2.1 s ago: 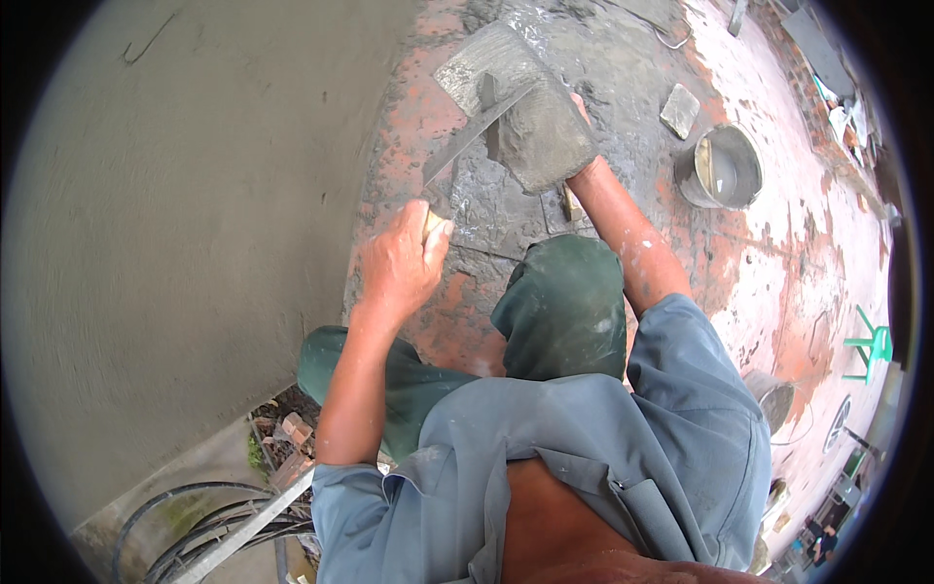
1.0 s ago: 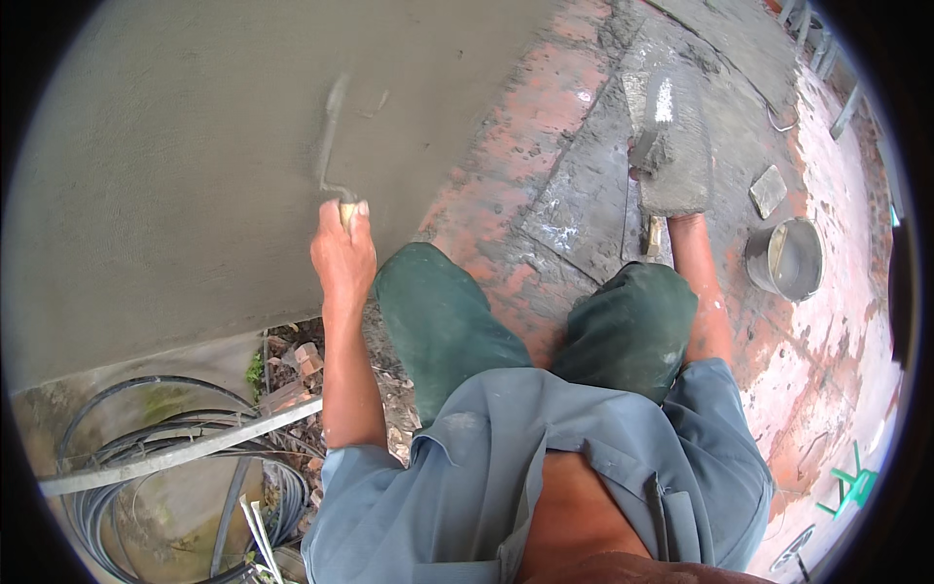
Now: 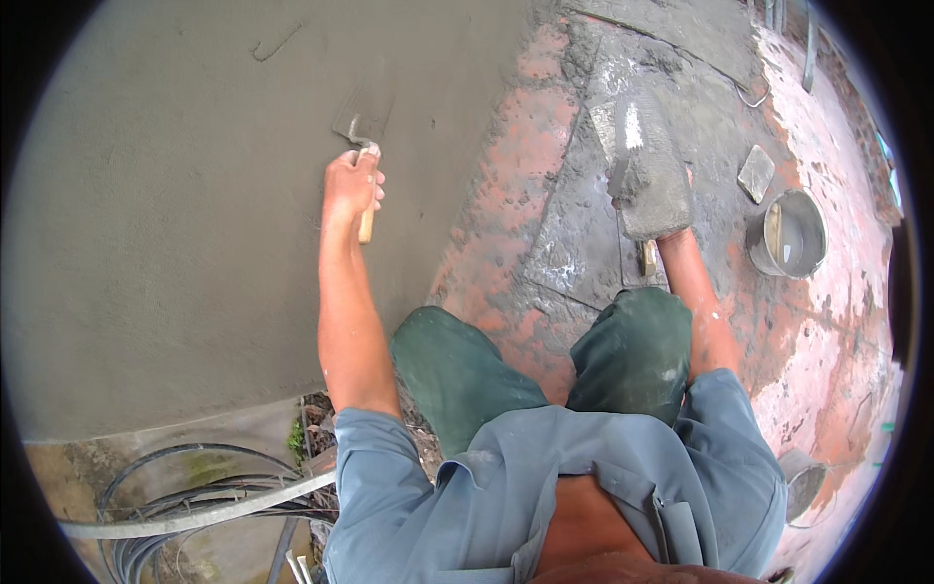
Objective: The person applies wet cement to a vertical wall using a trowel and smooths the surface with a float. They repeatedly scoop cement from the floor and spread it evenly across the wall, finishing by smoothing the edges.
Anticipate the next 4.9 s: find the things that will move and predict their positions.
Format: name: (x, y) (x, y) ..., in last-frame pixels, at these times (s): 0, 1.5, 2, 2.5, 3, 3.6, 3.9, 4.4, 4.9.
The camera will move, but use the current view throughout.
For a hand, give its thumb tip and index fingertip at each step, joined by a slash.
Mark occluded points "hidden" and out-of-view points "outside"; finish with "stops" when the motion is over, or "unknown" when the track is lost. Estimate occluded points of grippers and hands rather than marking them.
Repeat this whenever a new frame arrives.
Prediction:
pointed steel trowel with wooden handle: (362, 143) (311, 98) (259, 95) (337, 115) (320, 97) (507, 200) (581, 212) (450, 166) (429, 149)
rectangular plastering float: (641, 162) (633, 165) (638, 166) (641, 166) (643, 162) (635, 165) (630, 167) (650, 176) (664, 182)
left hand: (375, 148)/(378, 162) (339, 109)/(344, 126) (300, 111)/(310, 121) (360, 145)/(375, 154) (346, 134)/(355, 139) (502, 262)/(485, 264) (552, 264)/(532, 257) (464, 199)/(448, 201) (449, 177)/(437, 183)
right hand: (670, 163)/(635, 145) (664, 163)/(633, 149) (670, 163)/(636, 146) (665, 161)/(635, 147) (674, 162)/(642, 147) (672, 160)/(647, 148) (667, 161)/(639, 150) (689, 171)/(664, 158) (703, 184)/(683, 171)

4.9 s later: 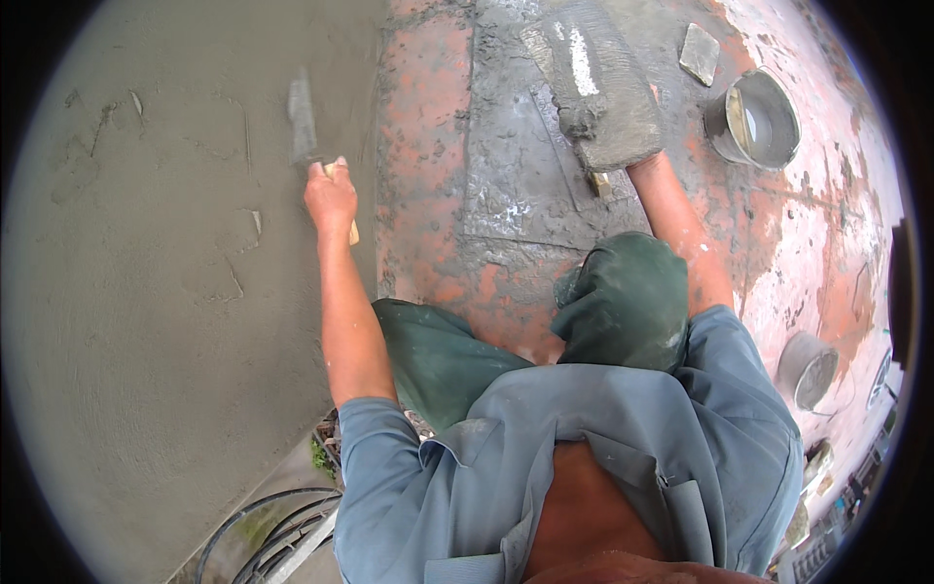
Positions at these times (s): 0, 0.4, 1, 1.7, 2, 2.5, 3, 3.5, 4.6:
pointed steel trowel with wooden handle: (309, 140) (345, 156) (375, 172) (387, 174) (376, 138) (302, 114) (427, 77) (560, 106) (366, 84)
rectangular plastering float: (593, 88) (603, 91) (623, 94) (639, 106) (652, 110) (602, 97) (620, 93) (609, 74) (614, 81)
left hand: (341, 161)/(332, 171) (360, 165)/(364, 178) (386, 181)/(386, 196) (401, 192)/(399, 205) (389, 145)/(391, 159) (315, 127)/(317, 125) (417, 131)/(412, 124) (543, 146)/(531, 140) (387, 123)/(375, 132)
right hand: (641, 81)/(613, 70) (652, 88)/(627, 79) (653, 94)/(627, 85) (657, 96)/(632, 87) (659, 96)/(634, 87) (636, 90)/(602, 81) (670, 94)/(623, 81) (617, 68)/(615, 58) (602, 91)/(622, 68)

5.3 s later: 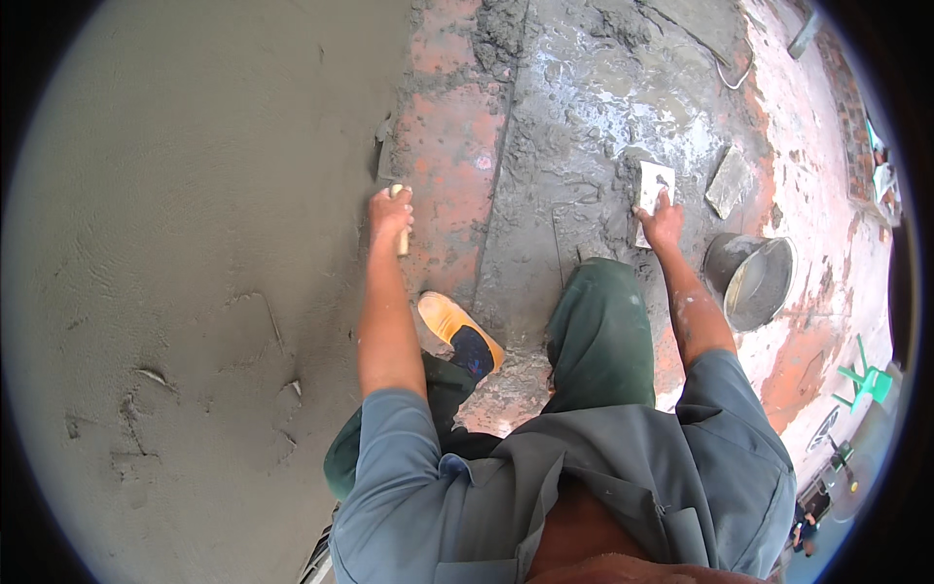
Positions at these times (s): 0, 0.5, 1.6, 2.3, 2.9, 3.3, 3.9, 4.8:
pointed steel trowel with wooden handle: (388, 168) (332, 145) (365, 121) (493, 113) (394, 154) (377, 144) (404, 63) (558, 152)
rectangular plastering float: (652, 201) (654, 204) (653, 208) (658, 211) (660, 208) (660, 207) (651, 206) (673, 203)
left hand: (409, 189)/(405, 197) (361, 169)/(365, 178) (389, 156)/(386, 167) (479, 152)/(474, 159) (416, 179)/(406, 187) (395, 167)/(397, 180) (410, 109)/(411, 116) (550, 189)/(535, 191)
right hand: (636, 212)/(664, 190) (637, 214)/(664, 192) (638, 217)/(666, 195) (640, 220)/(667, 200) (641, 218)/(669, 199) (642, 217)/(668, 198) (637, 217)/(663, 201) (672, 200)/(683, 192)

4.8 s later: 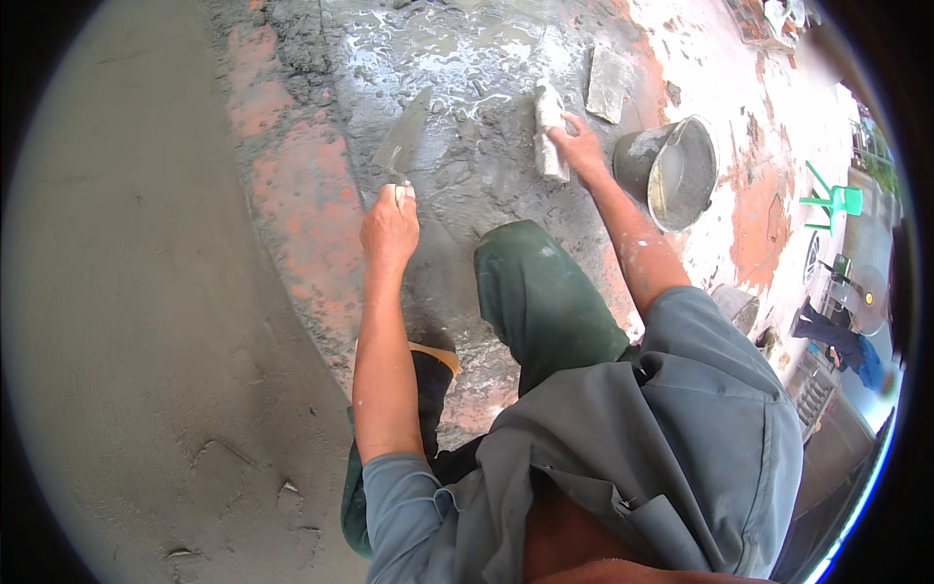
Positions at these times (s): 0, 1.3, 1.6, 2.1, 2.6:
pointed steel trowel with wooden handle: (401, 149) (537, 126) (343, 157) (331, 192) (498, 263)
rectangular plastering float: (550, 133) (539, 82) (585, 94) (563, 103) (509, 106)
left hand: (410, 191)/(398, 198) (531, 247)/(492, 222) (397, 283)/(352, 278) (377, 304)/(347, 302) (462, 398)/(424, 373)
right hand: (547, 131)/(557, 116) (587, 92)/(546, 72) (625, 104)/(588, 80) (619, 97)/(568, 71) (583, 68)/(523, 66)

